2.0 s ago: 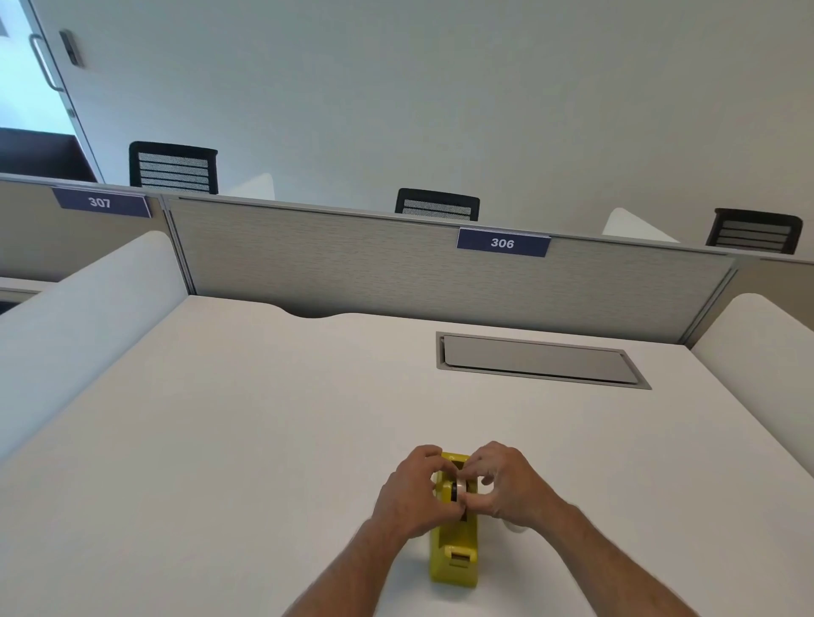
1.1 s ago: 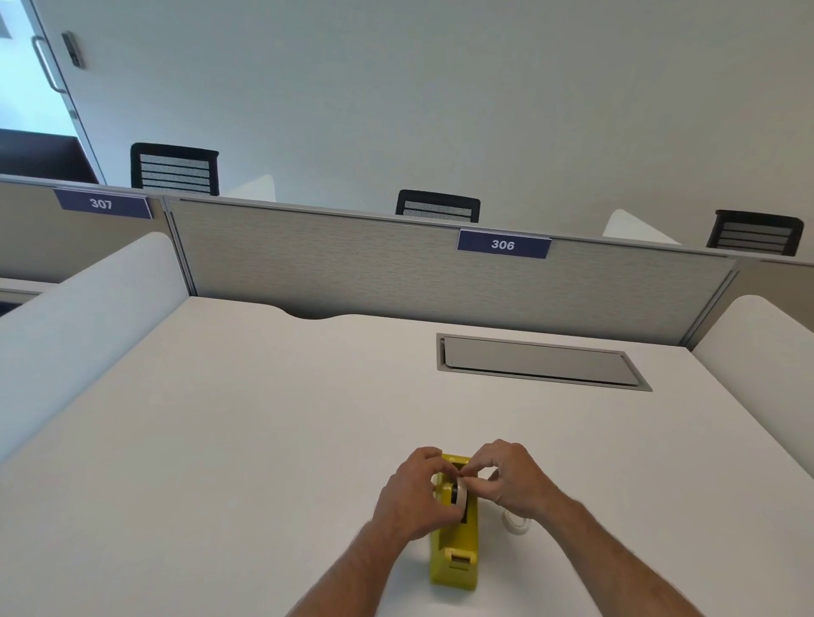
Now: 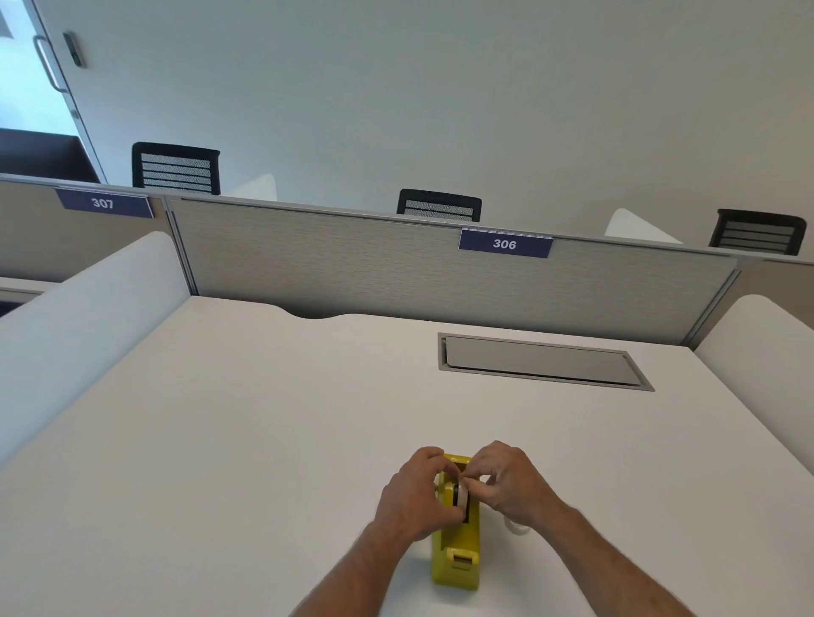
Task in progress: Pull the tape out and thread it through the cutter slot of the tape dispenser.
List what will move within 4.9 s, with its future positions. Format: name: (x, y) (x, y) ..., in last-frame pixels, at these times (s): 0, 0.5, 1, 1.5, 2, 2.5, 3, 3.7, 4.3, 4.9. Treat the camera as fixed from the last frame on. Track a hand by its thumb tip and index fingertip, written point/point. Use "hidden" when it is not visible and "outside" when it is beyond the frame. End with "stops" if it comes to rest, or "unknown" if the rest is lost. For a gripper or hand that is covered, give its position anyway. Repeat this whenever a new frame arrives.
right hand: (462, 484)/(456, 483) (461, 505)/(459, 482) (461, 490)/(454, 484) (460, 489)/(459, 476) (460, 496)/(454, 481) (463, 481)/(461, 482) (462, 503)/(461, 490) (464, 481)/(461, 481) stops

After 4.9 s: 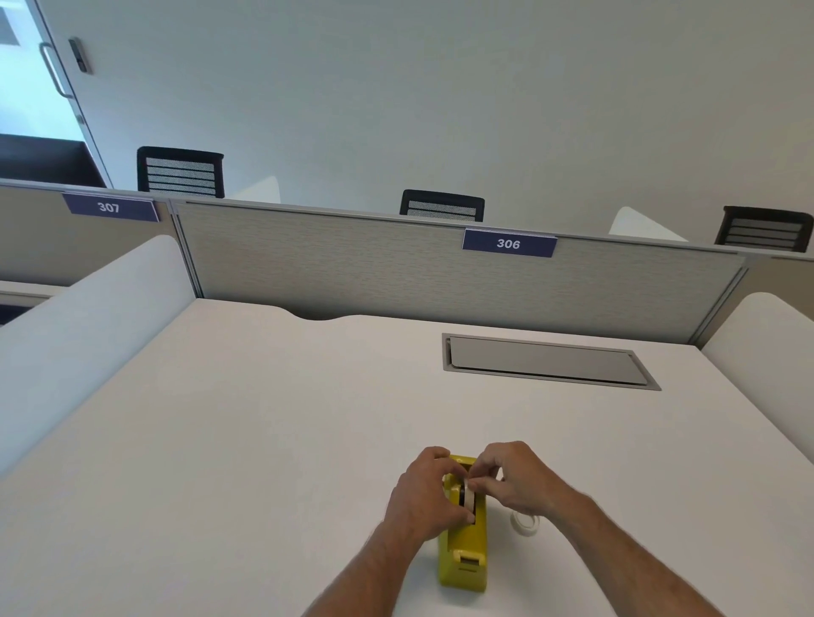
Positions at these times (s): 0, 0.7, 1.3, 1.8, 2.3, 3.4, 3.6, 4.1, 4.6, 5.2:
left hand: (479, 522)/(468, 476) (478, 521)/(468, 476) (478, 522)/(467, 478) (479, 521)/(468, 477) (478, 521)/(467, 476) (475, 512)/(464, 472) (475, 511)/(464, 471) stops
right hand: (468, 486)/(468, 483) (469, 493)/(468, 491) (469, 492)/(466, 487) (469, 493)/(470, 493) (469, 491)/(459, 483) (469, 504)/(471, 510) (467, 507)/(471, 512) (465, 484)/(472, 510) (464, 500)/(473, 505) (466, 504)/(473, 516)

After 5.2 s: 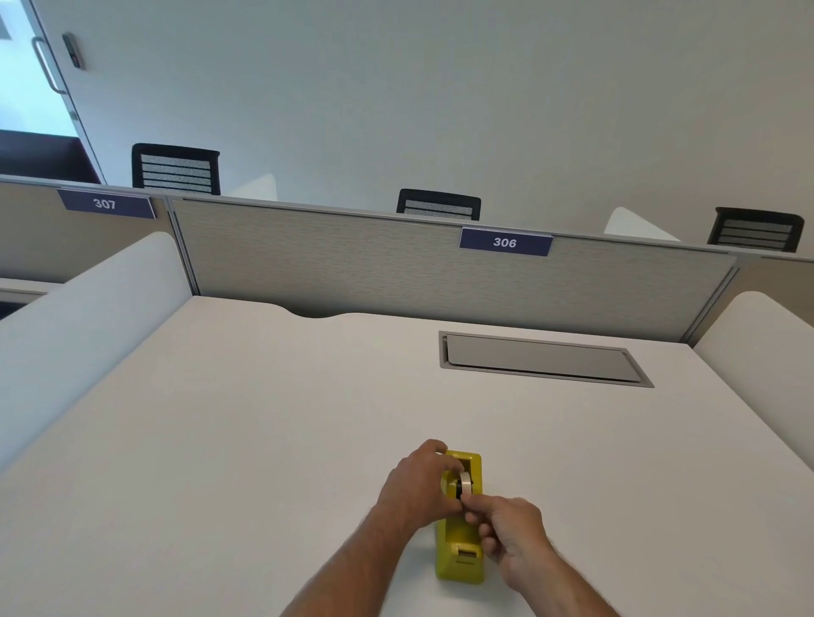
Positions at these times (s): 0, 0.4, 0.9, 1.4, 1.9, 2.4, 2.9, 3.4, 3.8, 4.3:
left hand: (466, 503)/(460, 466) (466, 502)/(460, 466) (469, 504)/(462, 464) (448, 528)/(451, 454) stops
right hand: (463, 499)/(469, 510) (463, 494)/(465, 509) (467, 492)/(471, 508) (459, 502)/(471, 509) (462, 516)/(465, 522) (462, 533)/(464, 540) outside/(482, 603) (461, 558)/(464, 547) (456, 582)/(461, 564) outside/(469, 562)

